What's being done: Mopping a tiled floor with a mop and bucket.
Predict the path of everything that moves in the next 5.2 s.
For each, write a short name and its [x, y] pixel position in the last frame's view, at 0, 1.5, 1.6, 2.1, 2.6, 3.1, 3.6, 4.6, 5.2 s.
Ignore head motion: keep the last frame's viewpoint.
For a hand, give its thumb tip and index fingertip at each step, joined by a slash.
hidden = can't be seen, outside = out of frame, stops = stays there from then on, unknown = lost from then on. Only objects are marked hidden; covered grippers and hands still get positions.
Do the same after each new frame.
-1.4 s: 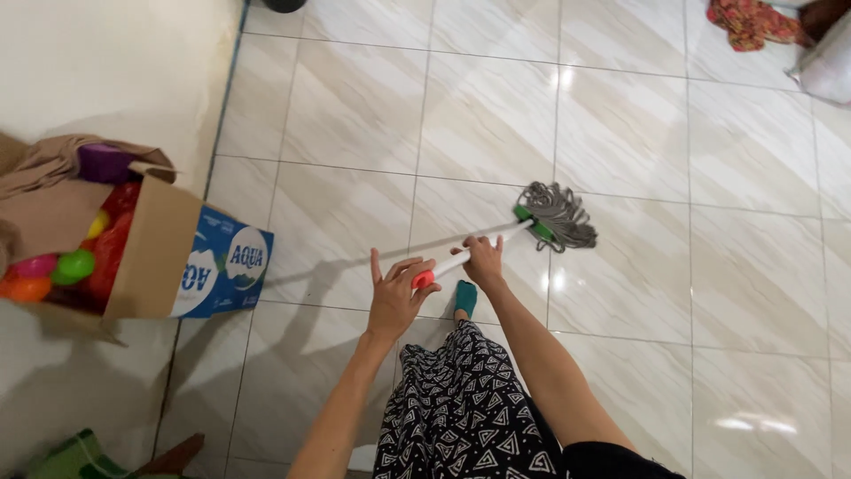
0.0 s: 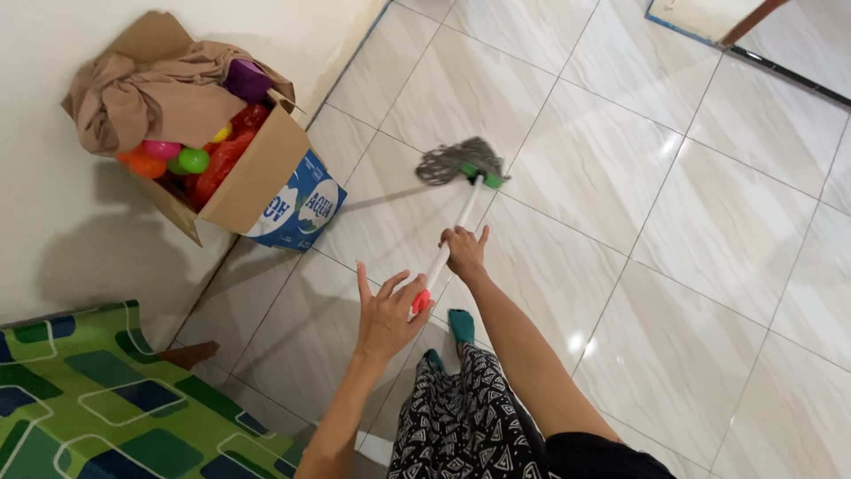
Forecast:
string mop with white handle: [465, 216] [375, 282] [407, 273] [553, 309] [526, 296] [402, 282] [437, 288] [419, 260] [422, 268]
left hand: [430, 301]/[423, 279] [388, 377]/[372, 366] [400, 376]/[386, 362] [471, 343]/[465, 324] [480, 366]/[464, 343] [436, 394]/[424, 370] [456, 334]/[455, 305] [454, 300]/[460, 293] [451, 309]/[457, 302]
right hand: [443, 248]/[443, 243] [378, 306]/[377, 301] [400, 303]/[400, 294] [504, 308]/[509, 302] [487, 300]/[488, 297] [409, 323]/[411, 305] [494, 337]/[496, 328] [480, 342]/[478, 326] [476, 355]/[479, 341]

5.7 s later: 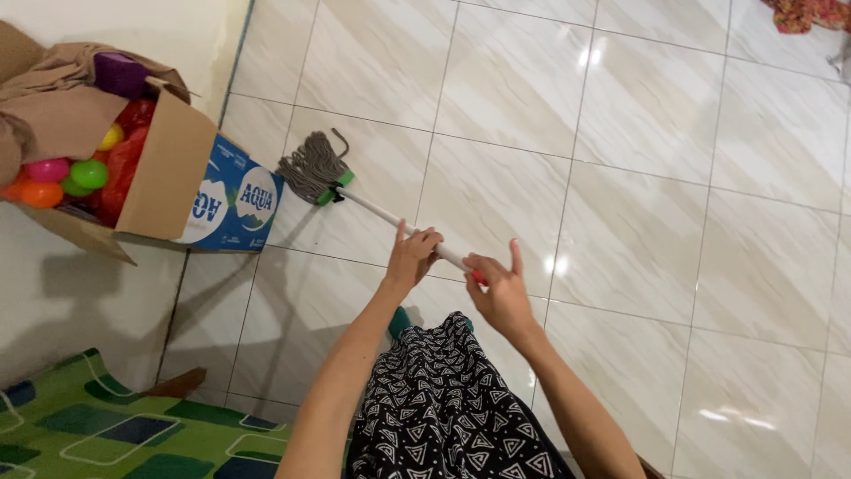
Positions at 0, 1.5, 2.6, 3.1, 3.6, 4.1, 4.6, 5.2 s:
string mop with white handle: [380, 213] [364, 269] [185, 300] [181, 303] [294, 266] [393, 253] [354, 245] [365, 262]
left hand: [438, 254]/[439, 238] [417, 271]/[415, 259] [263, 288]/[262, 277] [264, 296]/[261, 284] [382, 275]/[380, 257] [458, 275]/[459, 257] [408, 265]/[410, 251] [427, 282]/[431, 267]
right hand: [468, 277]/[468, 264] [455, 281]/[449, 278] [259, 285]/[256, 281] [259, 301]/[251, 292] [385, 280]/[386, 272] [492, 289]/[492, 278] [438, 285]/[434, 276] [458, 302]/[457, 292]

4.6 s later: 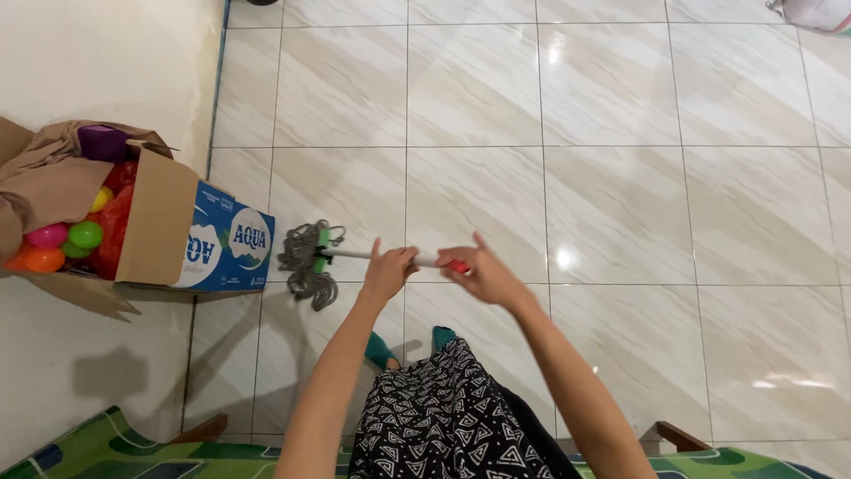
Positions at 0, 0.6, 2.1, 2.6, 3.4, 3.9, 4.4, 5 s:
string mop with white handle: [362, 254] [375, 267] [356, 252] [487, 214] [467, 214] [394, 245] [450, 219] [569, 201]
left hand: [417, 266]/[415, 253] [437, 278]/[438, 263] [403, 267]/[410, 257] [528, 245]/[535, 234] [513, 240]/[515, 224] [434, 268]/[432, 254] [492, 246]/[494, 233] [606, 246]/[613, 232]
right hand: [445, 274]/[440, 267] [467, 285]/[464, 277] [447, 284]/[442, 271] [594, 270]/[591, 255] [567, 253]/[561, 243] [479, 282]/[473, 265] [542, 263]/[541, 248] [679, 267]/[677, 255]

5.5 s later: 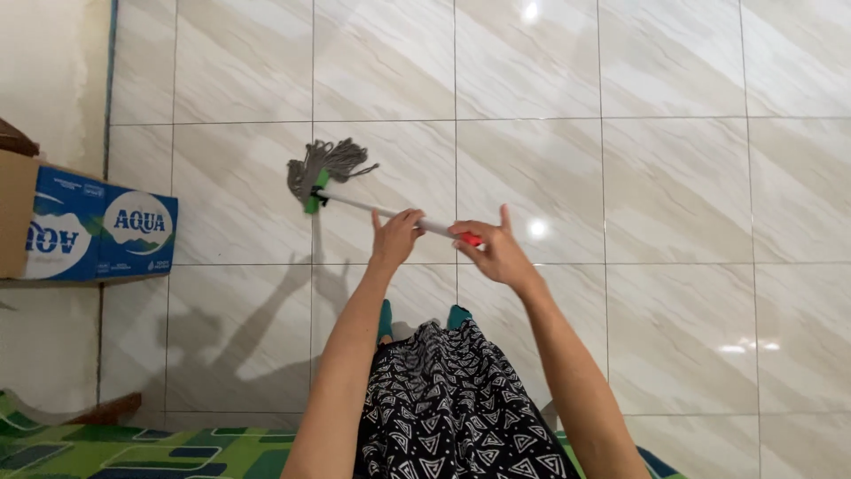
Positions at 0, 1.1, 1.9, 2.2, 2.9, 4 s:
string mop with white handle: [367, 208] [353, 255] [265, 288] [280, 284] [399, 271] [339, 287]
left hand: [422, 229]/[422, 214] [429, 257]/[422, 240] [332, 298]/[323, 277] [350, 282]/[345, 265] [478, 265]/[472, 255] [403, 293]/[399, 277]
right hand: [457, 246]/[453, 230] [458, 266]/[453, 256] [351, 322]/[346, 306] [375, 302]/[371, 287] [524, 268]/[520, 258] [440, 309]/[433, 296]

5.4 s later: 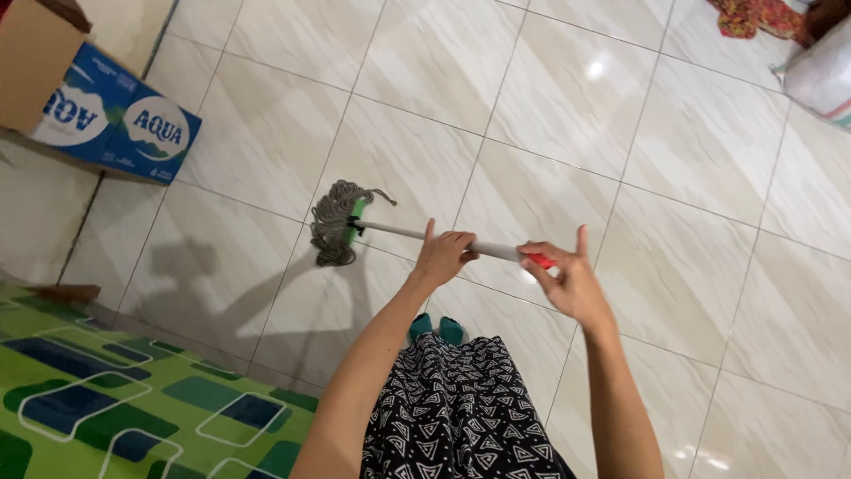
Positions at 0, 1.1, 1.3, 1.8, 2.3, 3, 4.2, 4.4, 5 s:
string mop with white handle: [410, 233] [382, 223] [420, 218] [366, 253] [362, 261] [330, 274] [321, 267] [325, 267] [387, 278]
left hand: [475, 254]/[473, 239] [447, 243]/[445, 229] [484, 241]/[482, 228] [422, 263]/[421, 251] [420, 265]/[416, 253] [389, 284]/[388, 273] [370, 282]/[369, 268] [383, 283]/[382, 269] [458, 271]/[450, 252]
right hand: [524, 264]/[520, 254] [482, 258]/[480, 247] [528, 255]/[523, 243] [465, 273]/[459, 262] [459, 281]/[452, 269] [423, 299]/[420, 293] [404, 297]/[397, 286] [418, 293]/[412, 285] [481, 261]/[476, 261]

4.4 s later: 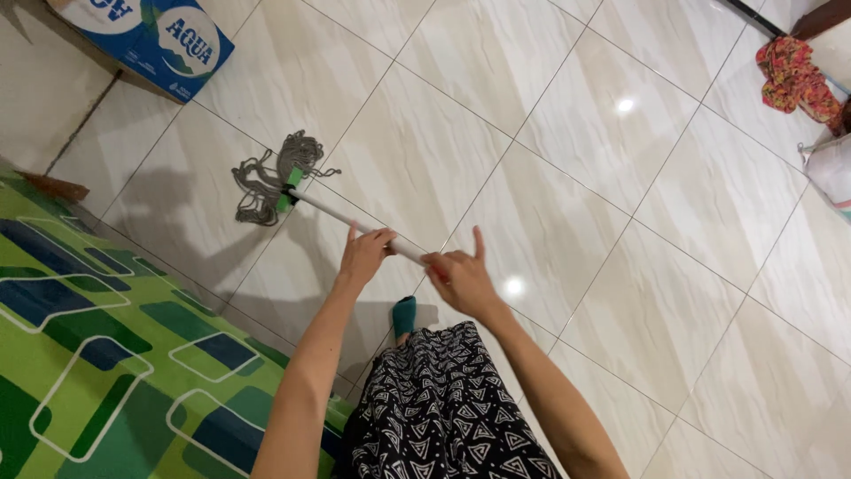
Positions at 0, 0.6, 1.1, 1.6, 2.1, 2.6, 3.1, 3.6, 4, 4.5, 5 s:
string mop with white handle: [340, 217] [408, 246] [394, 239] [331, 225] [294, 213] [312, 202] [258, 207] [305, 213] [398, 210] [488, 246] [616, 321]
left hand: [390, 251]/[393, 237] [475, 262]/[473, 242] [460, 253]/[457, 234] [379, 253]/[383, 240] [342, 248]/[347, 232] [366, 231]/[364, 218] [322, 242]/[324, 228] [368, 244]/[365, 230] [455, 243]/[452, 225] [530, 286]/[531, 269] [629, 351]/[631, 327]
right hand: [429, 272]/[425, 262] [519, 259]/[511, 258] [499, 247]/[489, 247] [408, 279]/[408, 264] [373, 273]/[367, 255] [392, 258]/[384, 244] [355, 269]/[351, 253] [400, 262]/[394, 253] [500, 261]/[495, 247] [605, 320]/[606, 309] [733, 402]/[740, 398]

